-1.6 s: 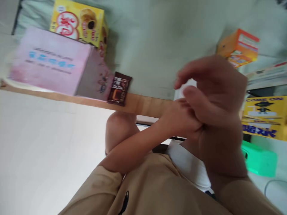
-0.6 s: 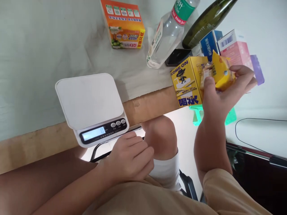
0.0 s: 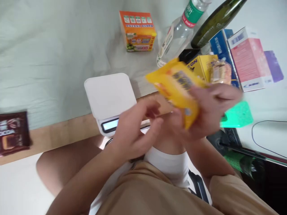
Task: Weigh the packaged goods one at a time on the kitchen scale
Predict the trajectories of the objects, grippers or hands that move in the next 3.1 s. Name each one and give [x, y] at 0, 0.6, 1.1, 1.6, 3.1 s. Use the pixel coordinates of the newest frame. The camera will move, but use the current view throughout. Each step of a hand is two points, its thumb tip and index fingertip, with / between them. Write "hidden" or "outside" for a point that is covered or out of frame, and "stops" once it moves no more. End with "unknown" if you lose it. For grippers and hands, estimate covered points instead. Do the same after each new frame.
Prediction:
yellow soap packet: [178, 90] [103, 98] [101, 103] stops
left hand: [161, 117]/[161, 116] [103, 106]/[100, 112] [84, 101]/[83, 107] [76, 95]/[75, 113] [71, 96]/[79, 114]
right hand: [184, 99]/[186, 83] [109, 120]/[106, 104] [114, 119]/[104, 106] [127, 109]/[122, 96] [108, 106]/[108, 94]

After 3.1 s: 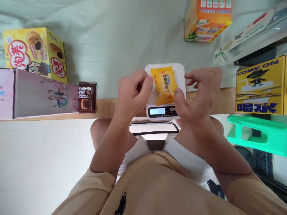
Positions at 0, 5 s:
left hand: [154, 73]/[144, 91] [219, 102]/[202, 113]
right hand: [175, 89]/[179, 78] outside

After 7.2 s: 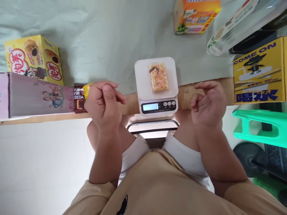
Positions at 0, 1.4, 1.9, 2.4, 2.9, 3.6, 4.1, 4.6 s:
clear-wrapped pastry snack: [159, 78] [159, 78] [157, 78] [80, 69] [72, 112] [74, 97] stops
left hand: [108, 83]/[117, 86] [128, 109]/[129, 113] [132, 113]/[133, 118] [141, 117]/[134, 123] [129, 151]/[116, 159] [132, 143]/[124, 151] [149, 133]/[159, 139] [199, 118]/[202, 127]
right hand: [206, 90]/[197, 90] [206, 86]/[199, 89] [150, 87]/[157, 63] [105, 86]/[54, 53] [62, 111]/[65, 116] [94, 101]/[90, 92] [226, 132]/[230, 131] [258, 122]/[270, 117]

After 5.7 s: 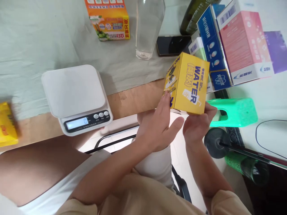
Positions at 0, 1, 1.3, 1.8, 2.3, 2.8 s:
yellow WATER box: [187, 83] [14, 75] [30, 74] [56, 70] stops
left hand: [180, 121]/[170, 93] outside outside/[12, 106] outside/[25, 145] outside/[27, 145] outside/[33, 142]
right hand: [202, 112]/[200, 108] [25, 126]/[70, 99] [30, 117]/[70, 92] [125, 100]/[129, 93] [122, 95]/[123, 89] [118, 98]/[120, 90]

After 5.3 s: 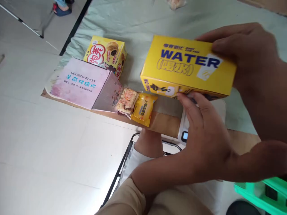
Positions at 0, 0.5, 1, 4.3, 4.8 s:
yellow WATER box: [188, 67] [142, 63] stops
left hand: outside/[194, 96] [218, 112]/[152, 82] unknown

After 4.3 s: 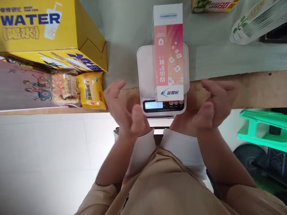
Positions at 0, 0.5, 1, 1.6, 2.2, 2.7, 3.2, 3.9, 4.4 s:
pink and white flowered carton: [169, 53] [169, 53] [169, 53] [169, 53] [168, 54] [162, 51] [119, 50] [116, 63] [116, 63]
left hand: [134, 104]/[130, 91] [131, 103]/[127, 111] [136, 103]/[128, 112] [126, 125]/[127, 130] [151, 84]/[149, 100] [173, 93]/[170, 67] unknown
right hand: [206, 104]/[200, 80] [224, 88]/[216, 85] [219, 85]/[211, 86] [234, 99]/[228, 95] [178, 87]/[181, 72] [162, 76]/[161, 64] [110, 66]/[108, 63] [233, 103]/[216, 91] outside

